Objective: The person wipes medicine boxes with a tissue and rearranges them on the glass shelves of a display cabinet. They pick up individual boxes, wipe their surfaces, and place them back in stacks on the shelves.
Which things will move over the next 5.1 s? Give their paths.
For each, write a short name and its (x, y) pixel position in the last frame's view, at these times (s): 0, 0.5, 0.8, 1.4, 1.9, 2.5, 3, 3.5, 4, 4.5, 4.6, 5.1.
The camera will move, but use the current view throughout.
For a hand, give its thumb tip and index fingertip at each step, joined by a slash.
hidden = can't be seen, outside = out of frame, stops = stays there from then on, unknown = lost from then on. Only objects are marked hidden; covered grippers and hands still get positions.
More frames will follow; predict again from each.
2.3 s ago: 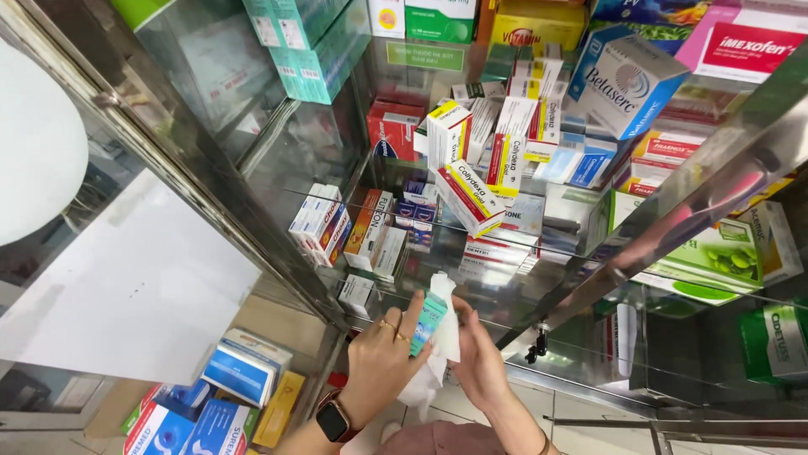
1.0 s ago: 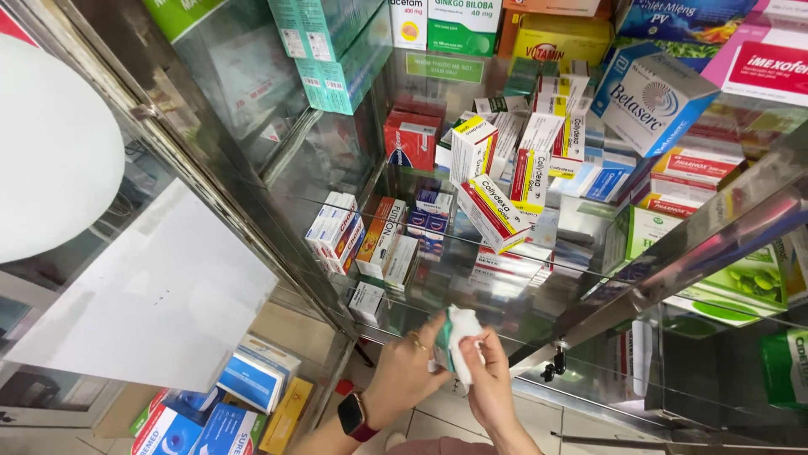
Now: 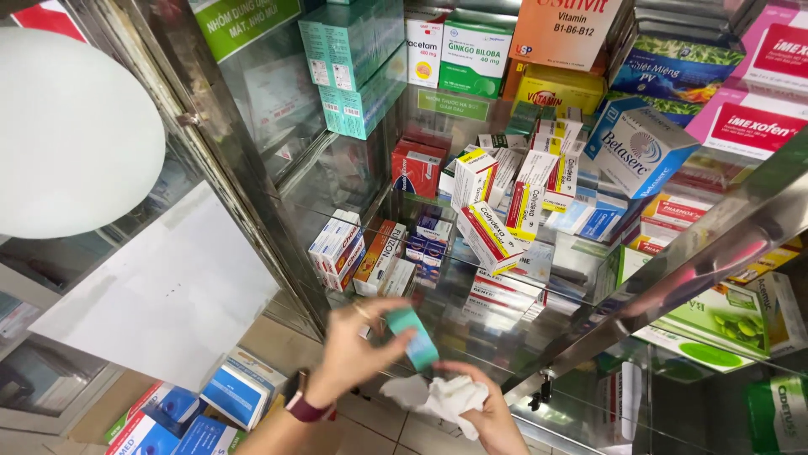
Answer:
white tissue: (442, 398) (434, 429) (443, 427) (445, 420) (459, 416) (461, 421) (457, 420) (445, 405) (468, 363) (468, 364) (469, 367) (473, 379)
small teal medicine box: (413, 337) hidden hidden hidden outside outside outside outside hidden hidden hidden hidden
small teal medicine box: hidden hidden hidden hidden hidden hidden hidden (433, 60) (432, 366) (447, 357) (451, 360) (459, 376)
right hand: (449, 412)/(445, 363) (446, 438)/(435, 396) (451, 435)/(442, 394) (454, 430)/(446, 390) (459, 427)/(457, 394) (464, 429)/(460, 395) (469, 421)/(463, 393) (459, 414)/(467, 381) (466, 377)/(476, 337) (458, 371)/(462, 322) (453, 372)/(454, 325) (456, 382)/(458, 337)

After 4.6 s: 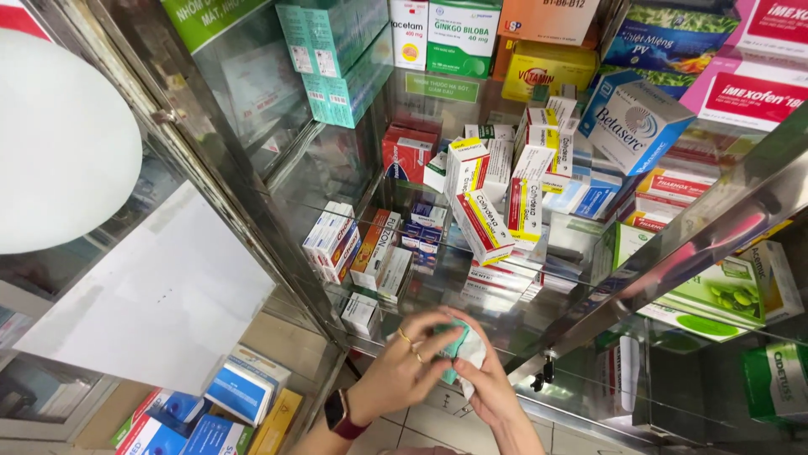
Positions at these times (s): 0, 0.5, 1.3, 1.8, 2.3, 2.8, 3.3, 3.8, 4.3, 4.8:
white tissue: (471, 354) (475, 366) (448, 381) (445, 396) (456, 393) (464, 396) (466, 398) (469, 400) (465, 400) (458, 401)
small teal medicine box: (452, 349) (461, 364) (419, 329) (382, 224) (340, 102) outside stops
left hand: (450, 370)/(457, 330) (456, 401)/(461, 345) (416, 339)/(410, 313) unknown
right hand: (455, 360)/(454, 313) (458, 369)/(458, 324) (446, 396)/(448, 353) (450, 403)/(448, 363) (460, 399)/(460, 361) (467, 404)/(468, 368) (470, 406)/(473, 370) (472, 404)/(474, 370) (470, 405)/(472, 372) (461, 406)/(463, 371)

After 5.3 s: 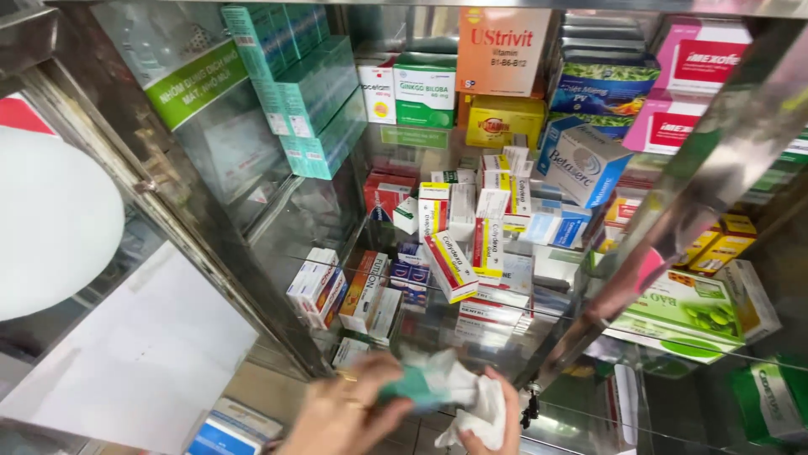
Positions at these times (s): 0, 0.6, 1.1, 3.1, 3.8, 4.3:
white tissue: (470, 402) (460, 428) (465, 434) (452, 434) (442, 430) (446, 441)
small teal medicine box: (414, 385) (431, 410) (441, 411) hidden (313, 37) (313, 37)
left hand: (403, 396)/(388, 366) (436, 421)/(422, 380) (440, 421)/(439, 382) (378, 7)/outside (467, 326)/(478, 215) (471, 300)/(461, 195)
right hand: (456, 425)/(479, 375) (436, 441)/(450, 383) (455, 444)/(460, 392) (459, 440)/(461, 401) (455, 431)/(449, 407) (446, 448)/(450, 412)

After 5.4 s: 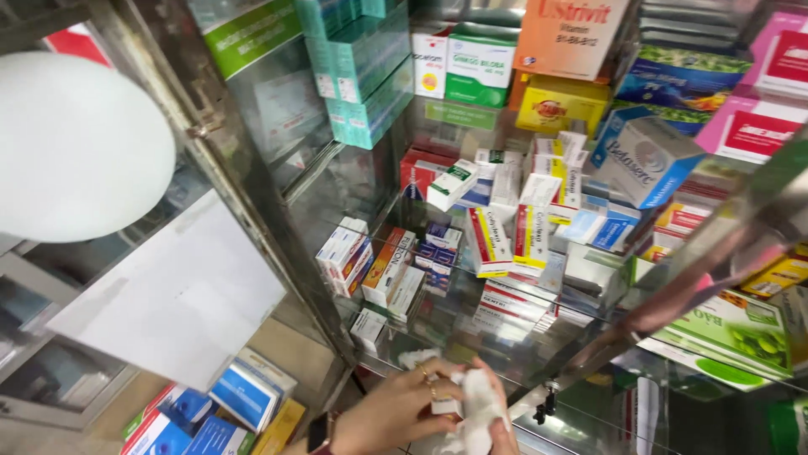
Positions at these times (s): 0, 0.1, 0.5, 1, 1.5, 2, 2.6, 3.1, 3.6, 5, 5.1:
white tissue: (475, 411) (465, 425) (444, 432) (406, 210) (331, 197) (424, 325) (434, 412) (435, 416) (435, 416) (478, 404) (484, 415)
white, yellow and red Colydexa box: (447, 398) (442, 411) (406, 413) (336, 399) (331, 395) (258, 307) (336, 121) (339, 125) (325, 131) stops
white, yellow and red Colydexa box: (489, 241) (489, 241) (489, 241) (489, 241) (489, 241) (489, 241) (489, 241) (489, 241) (489, 241) (450, 408) (449, 410)
left hand: (453, 431)/(459, 403) (453, 437)/(458, 406) (401, 433)/(406, 394) (353, 422)/(344, 383) (353, 419)/(345, 380) (297, 327)/(270, 289) (328, 127)/(325, 109) (337, 122)/(327, 122) (422, 160)/(407, 138) (449, 436)/(458, 369) (449, 448)/(458, 360)
right hand: (475, 452)/(461, 396) (478, 420)/(460, 373) (437, 432)/(434, 392) (400, 242)/(416, 215) (355, 230)/(341, 189) (432, 360)/(423, 323) (447, 438)/(435, 402) (447, 438)/(436, 405) (446, 439)/(436, 405) (458, 416)/(465, 370) (462, 418)/(466, 381)

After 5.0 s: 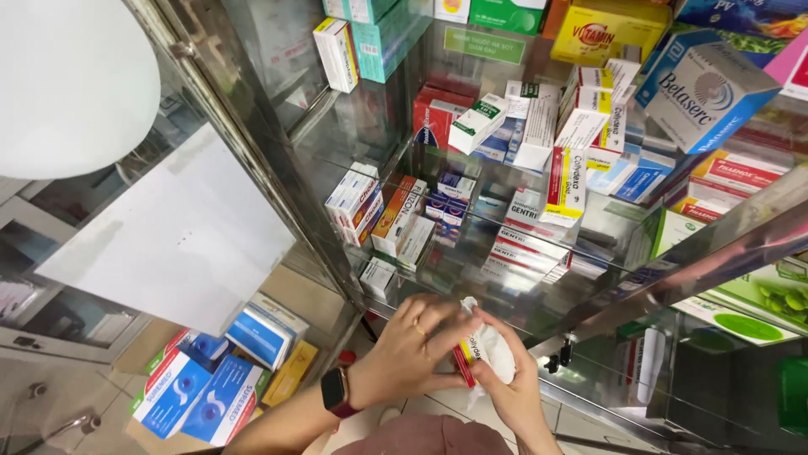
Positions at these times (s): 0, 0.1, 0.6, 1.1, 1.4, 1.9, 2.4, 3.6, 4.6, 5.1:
white tissue: (492, 351) (498, 361) (478, 332) (502, 345) (507, 350) (484, 366) (483, 361) (471, 362) (475, 385) (457, 345)
white, yellow and red Colydexa box: (468, 358) (467, 359) (453, 319) (459, 358) (435, 335) (332, 61) (328, 59) (323, 79) stops
white, yellow and red Colydexa box: (569, 172) (569, 172) (569, 172) (569, 172) (569, 172) (569, 172) (569, 172) (414, 287) (458, 346) (445, 349)
left hand: (466, 383)/(477, 319) (467, 395)/(478, 310) (444, 348)/(444, 336) (457, 400)/(447, 354) (426, 360)/(441, 293) (337, 80)/(311, 51) (332, 69)/(308, 45) (406, 296)/(374, 256) (446, 369)/(459, 319) (442, 362)/(437, 325)
right hand: (473, 363)/(480, 319) (476, 364)/(480, 330) (471, 361)/(507, 300) (483, 351)/(505, 312) (482, 364)/(502, 324) (480, 379)/(468, 370) (480, 376)/(469, 365) (479, 365)/(474, 326) (476, 367)/(464, 323) (453, 367)/(470, 327)

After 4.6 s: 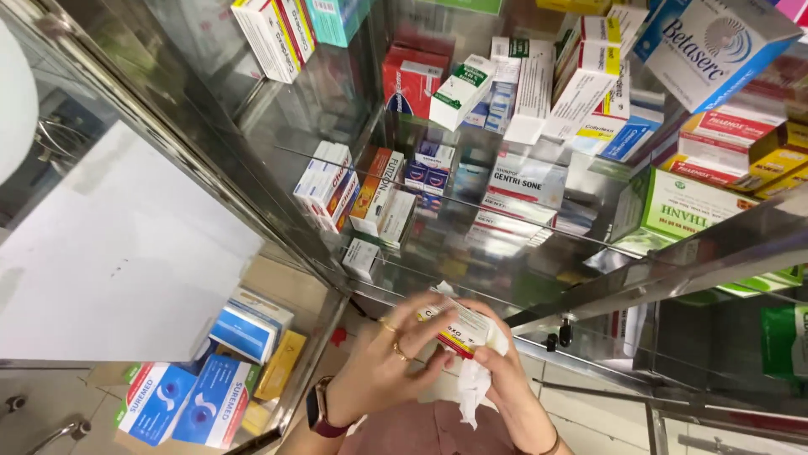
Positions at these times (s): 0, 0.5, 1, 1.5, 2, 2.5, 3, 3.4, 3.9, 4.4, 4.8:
white tissue: (477, 367) (457, 330) (481, 323) (484, 350) (497, 336) (500, 342) (503, 344) (483, 355) (470, 357) (511, 332) (473, 344)
white, yellow and red Colydexa box: (457, 329) (443, 334) (458, 324) (455, 355) (288, 106) (252, 44) (237, 42) (252, 55) stops
white, yellow and red Colydexa box: (583, 88) (583, 88) (583, 88) (583, 88) (583, 88) (583, 88) (583, 88) (583, 88) (608, 86) (429, 329) (433, 345)
left hand: (447, 358)/(458, 306) (442, 347)/(433, 311) (446, 352)/(432, 317) (456, 347)/(462, 322) (290, 125)/(264, 104) (253, 78)/(230, 19) (273, 65)/outside (622, 88)/(594, 15) (568, 134)/(618, 66) (425, 350)/(430, 303) (427, 372)/(440, 338)
right hand: (477, 350)/(460, 300) (453, 353)/(469, 309) (460, 329)/(464, 276) (453, 352)/(456, 328) (500, 333)/(482, 303) (493, 336)/(481, 311) (495, 338)/(485, 310) (512, 357)/(482, 313) (480, 352)/(467, 322) (501, 345)/(503, 293) (458, 350)/(457, 314)

